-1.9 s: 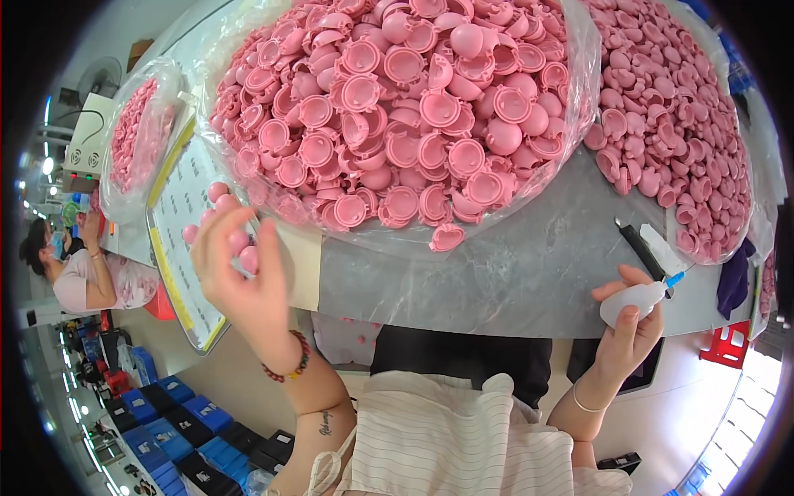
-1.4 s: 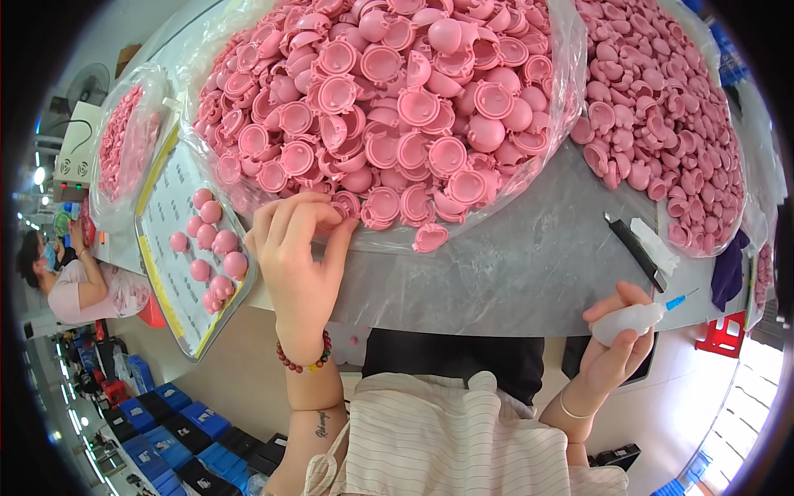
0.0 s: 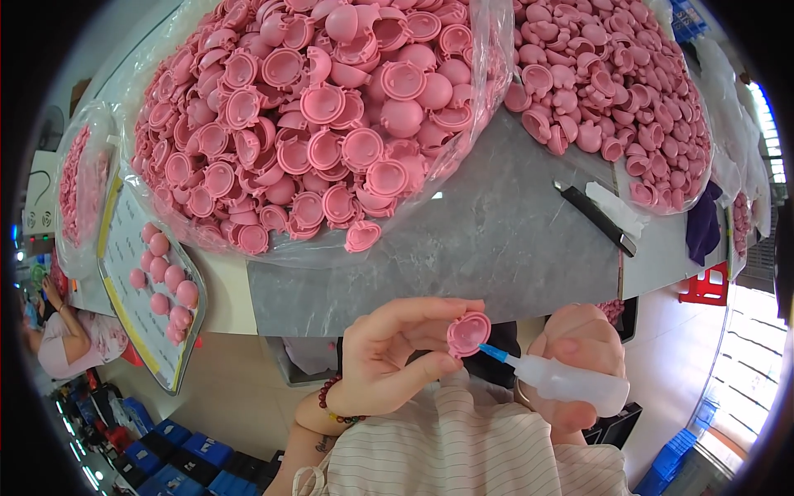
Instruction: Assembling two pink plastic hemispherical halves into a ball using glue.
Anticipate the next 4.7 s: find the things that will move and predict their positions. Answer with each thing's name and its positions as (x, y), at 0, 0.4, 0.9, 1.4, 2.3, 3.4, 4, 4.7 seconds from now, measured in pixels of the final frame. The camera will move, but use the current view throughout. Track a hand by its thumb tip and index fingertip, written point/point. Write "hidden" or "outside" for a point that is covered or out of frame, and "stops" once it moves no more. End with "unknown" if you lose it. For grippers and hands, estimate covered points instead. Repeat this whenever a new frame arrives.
white glue bottle with blue nozzle: (568, 383) (577, 381) (581, 381) (680, 234) (675, 237) (675, 237) (675, 237) (593, 301)
pink rimmed half shell: (468, 334) (472, 336) (465, 330) (456, 349) (438, 339) (457, 323) (446, 323) (367, 349)
pink domed half shell: hidden hidden hidden hidden (526, 262) (470, 325) (455, 328) (375, 354)
left hand: (458, 370)/(453, 307) (459, 372)/(454, 310) (453, 352)/(455, 308) (436, 371)/(437, 311) (437, 372)/(426, 316) (465, 357)/(461, 296) (455, 353)/(445, 302) (372, 381)/(369, 313)
right hand: (575, 448)/(558, 347) (581, 445)/(565, 339) (594, 431)/(590, 341) (681, 236)/(695, 231) (543, 261)/(541, 238) (474, 335)/(484, 324) (693, 252)/(709, 255) (592, 323)/(593, 260)

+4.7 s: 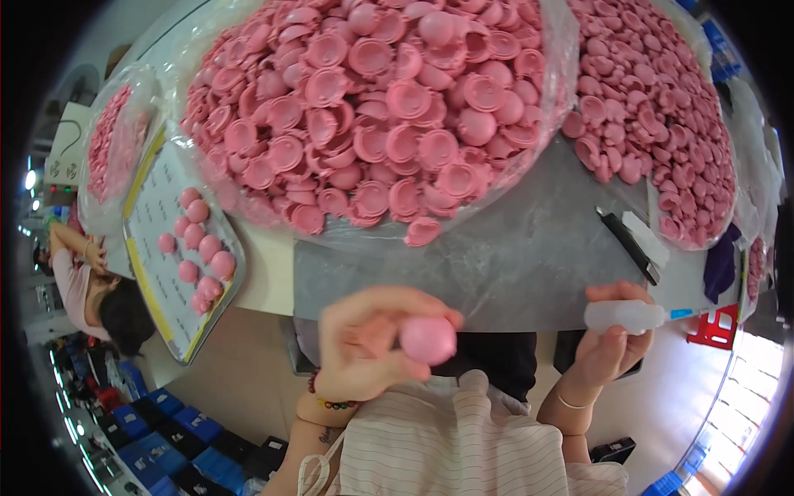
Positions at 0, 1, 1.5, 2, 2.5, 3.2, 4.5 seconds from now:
white glue bottle with blue nozzle: (624, 315) (637, 338) (609, 345) (600, 346) (601, 338) (590, 393) (601, 382)
pink rimmed half shell: hidden (342, 203) (349, 207) (414, 291) (509, 343) (513, 333) (511, 335)
left hand: (429, 368)/(427, 304) (373, 231)/(350, 217) (354, 214)/(344, 220) (385, 299)/(395, 287) (496, 386)/(508, 314) (501, 368)/(500, 306) (496, 368)/(502, 312)
right hand: (620, 336)/(624, 282) (634, 360)/(634, 306) (601, 376)/(591, 319) (596, 370)/(574, 330) (598, 375)/(590, 320) (566, 454)/(576, 366) (599, 441)/(594, 351)

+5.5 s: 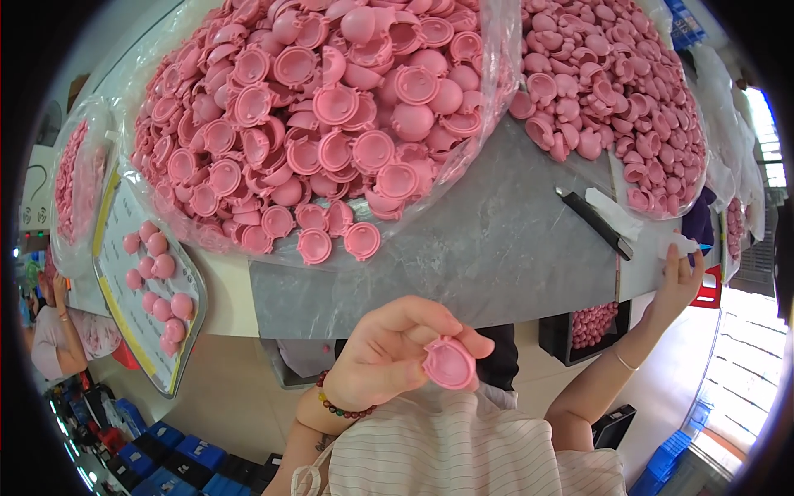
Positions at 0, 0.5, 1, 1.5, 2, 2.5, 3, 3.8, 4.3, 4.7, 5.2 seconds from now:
white glue bottle with blue nozzle: (676, 246) (673, 244) (673, 244) (673, 244) (673, 244) (673, 244) (673, 244) (680, 242) (674, 280) (626, 307) (529, 338)
pink rimmed half shell: (449, 363) (464, 361) (448, 337) (459, 331) (467, 339) (472, 350) (479, 361) (410, 366) (177, 293) hidden hidden
pink domed half shell: hidden hidden (501, 279) (496, 335) (480, 340) (482, 353) (491, 363) (419, 370) (180, 295) hidden hidden
pink rimmed half shell: (314, 246) (314, 246) (314, 246) (314, 246) (314, 246) (314, 246) (314, 246) (314, 246) (314, 246) (314, 246) (465, 335)
left hand: (430, 369)/(433, 324) (447, 383)/(449, 325) (436, 365)/(428, 297) (451, 355)/(453, 305) (459, 361)/(465, 316) (482, 376)/(475, 322) (497, 381)/(487, 321) (439, 406)/(420, 341) (190, 281)/(175, 267) (317, 258)/(308, 240) (459, 349)/(475, 304)
right hand: (677, 247)/(690, 244) (606, 170)/(615, 139) (519, 297)/(511, 269) (488, 339)/(502, 309) (481, 340)/(491, 317) (479, 363)/(479, 332) (500, 379)/(487, 340) (667, 223)/(671, 218) (691, 284)/(683, 241) (639, 325)/(637, 270) (547, 368)/(523, 297)

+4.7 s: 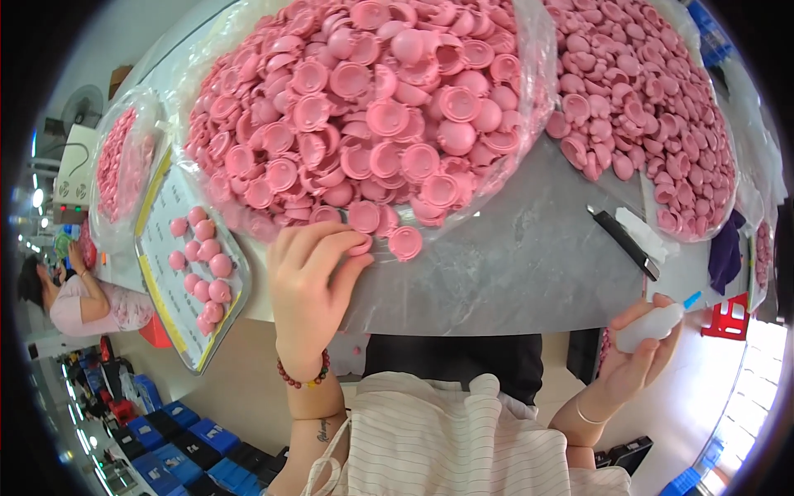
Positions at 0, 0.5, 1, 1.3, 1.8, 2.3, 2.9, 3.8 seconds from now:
white glue bottle with blue nozzle: (649, 326) (558, 343) (604, 388) (624, 321) (622, 356) (585, 374) (597, 375) (702, 260)
pink rimmed half shell: (359, 244) (493, 338) (520, 340) (509, 341) (492, 342) (506, 332) (506, 336) (483, 346)
left hand: (361, 256)/(354, 238) (486, 352)/(505, 309) (485, 366)/(492, 315) (519, 338)/(535, 310) (502, 354)/(511, 317) (494, 355)/(494, 299) (495, 366)/(496, 304) (461, 356)/(470, 310)
right hand: (659, 343)/(662, 290) (566, 374)/(550, 307) (583, 432)/(597, 367) (652, 357)/(637, 285) (654, 397)/(630, 328) (584, 441)/(574, 350) (610, 437)/(592, 343) (703, 263)/(720, 256)

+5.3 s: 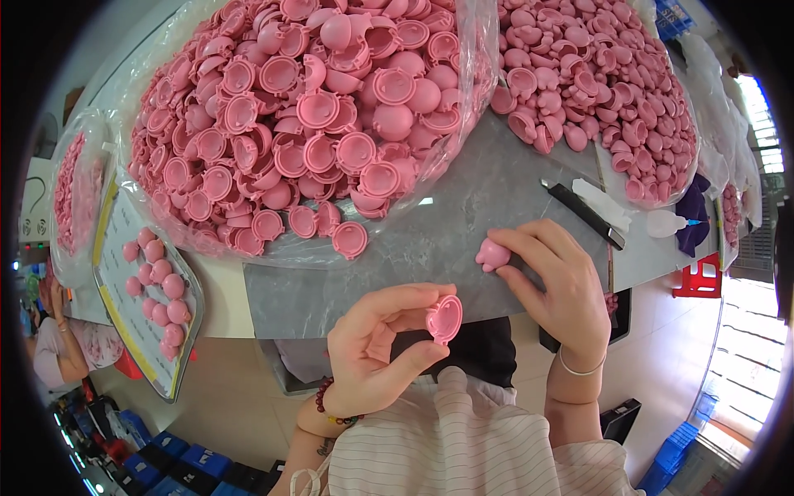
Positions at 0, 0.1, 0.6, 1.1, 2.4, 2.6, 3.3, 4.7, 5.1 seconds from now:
white glue bottle with blue nozzle: (664, 223) (664, 223) (664, 223) (664, 223) (664, 223) (664, 223) (662, 218) (532, 319) (589, 319)
pink rimmed half shell: (445, 319) (448, 319) (451, 320) (457, 317) (407, 337) (397, 330) (175, 294) hidden hidden
pink domed half shell: (493, 254) (495, 258) (463, 323) (466, 323) (415, 339) (404, 334) (178, 296) hidden hidden
pink rimmed half shell: (350, 238) (350, 238) (350, 238) (350, 238) (350, 238) (350, 238) (350, 238) (457, 324) (451, 324)
left hand: (442, 345)/(428, 290) (442, 346)/(430, 294) (450, 350)/(436, 306) (459, 359)/(446, 305) (432, 384)/(407, 310) (416, 373)/(394, 300) (196, 300)/(179, 290) (459, 350)/(453, 317) (442, 354)/(432, 285)
right hand: (512, 269)/(513, 238) (507, 275)/(511, 245) (461, 350)/(472, 298) (460, 334)/(483, 309) unknown

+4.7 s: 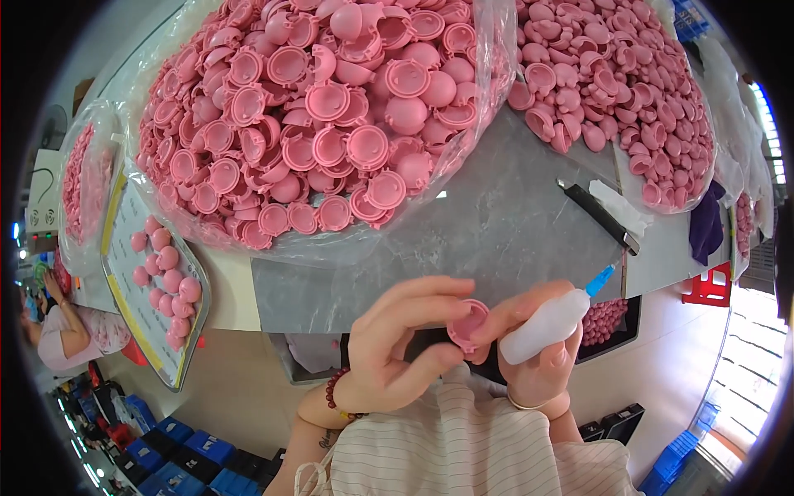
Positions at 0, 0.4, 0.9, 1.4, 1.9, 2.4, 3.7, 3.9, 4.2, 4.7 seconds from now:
white glue bottle with blue nozzle: (546, 325) (604, 329) (559, 388) (558, 373) (565, 368) (658, 295) (678, 241) (680, 234) stops
pink rimmed half shell: (469, 325) (462, 325) (467, 324) (467, 326) (466, 325) (454, 332) (429, 339) (451, 338) (449, 332) (466, 325)
pink domed half shell: hidden hidden hidden hidden hidden hidden (677, 190) (549, 242) (524, 252) (482, 328)
left hand: (469, 352)/(465, 318) (452, 356)/(446, 284) (463, 357)/(448, 291) (463, 363)/(451, 299) (461, 359)/(453, 306) (443, 353)/(428, 301) (418, 376)/(409, 292) (445, 379)/(427, 296) (451, 377)/(429, 294) (460, 352)/(460, 297)
right hand: (563, 349)/(521, 303) (609, 350)/(606, 288) (530, 453)/(544, 358) (537, 439)/(543, 339) (552, 438)/(553, 333) (675, 318)/(685, 269) (673, 200)/(679, 184) (571, 246)/(563, 245) (549, 283)/(560, 257) (476, 352)/(491, 313)

